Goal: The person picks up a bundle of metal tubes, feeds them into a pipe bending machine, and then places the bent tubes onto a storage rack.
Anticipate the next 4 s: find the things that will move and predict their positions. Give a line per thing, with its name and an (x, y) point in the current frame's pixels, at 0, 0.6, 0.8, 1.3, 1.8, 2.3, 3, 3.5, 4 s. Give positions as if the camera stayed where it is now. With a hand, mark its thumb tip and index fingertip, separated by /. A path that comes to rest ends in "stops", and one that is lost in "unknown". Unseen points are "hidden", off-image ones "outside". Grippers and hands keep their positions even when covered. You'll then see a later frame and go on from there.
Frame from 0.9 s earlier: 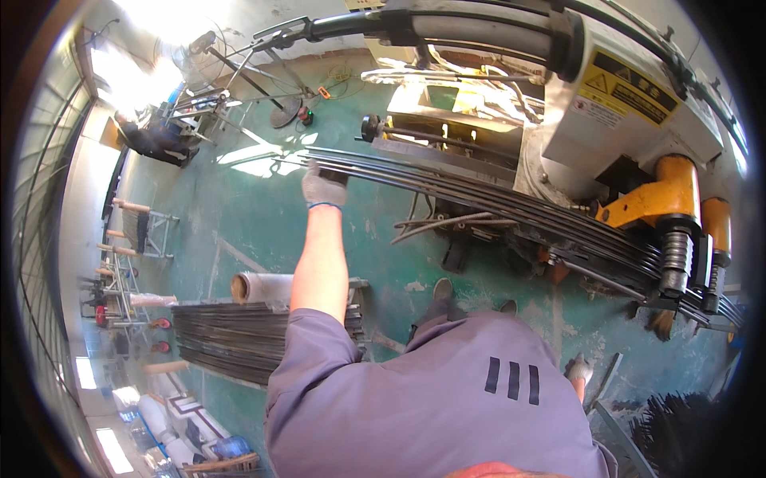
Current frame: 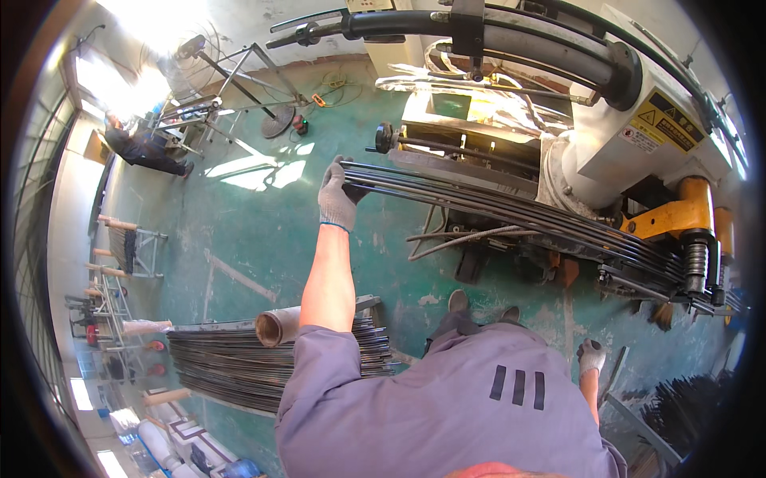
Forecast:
bundle of dark metal tubes: (563, 223) (581, 232) (616, 242) (652, 255) (652, 255) (652, 255) (669, 256) (720, 282) (708, 284)
left hand: (332, 165)/(340, 157) (338, 171)/(345, 163) (333, 164)/(344, 157) (401, 230)/(418, 225) (542, 253)/(536, 242) (534, 257)/(542, 255) (595, 209)/(592, 193) (735, 166)/(720, 146) unknown
right hand: (587, 341)/(583, 345) (580, 360)/(576, 368) (581, 351)/(578, 357) (597, 331)/(595, 335) (605, 323)/(604, 323) (605, 351)/(603, 354) (695, 294)/(692, 285) (702, 276)/(701, 267) (696, 258)/(697, 253)

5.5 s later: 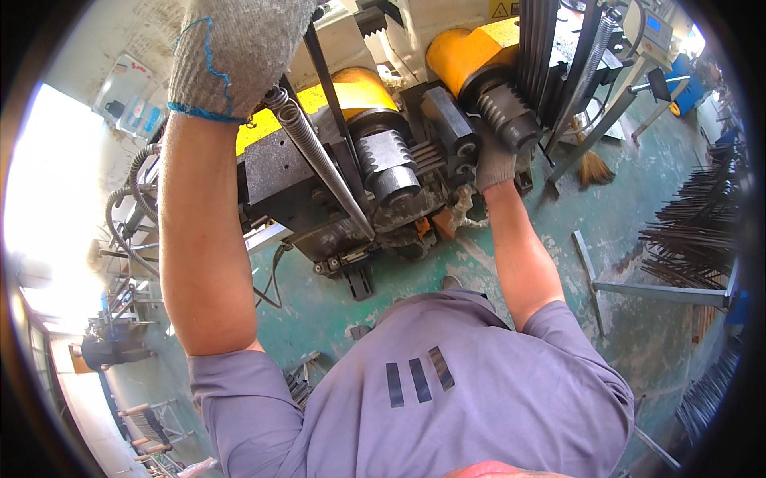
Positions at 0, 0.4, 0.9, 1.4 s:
left hand: outside outside outside (237, 7)/(232, 8)
right hand: (472, 124)/(481, 112) (470, 129)/(475, 121) (473, 137)/(471, 127) (470, 137)/(465, 127)

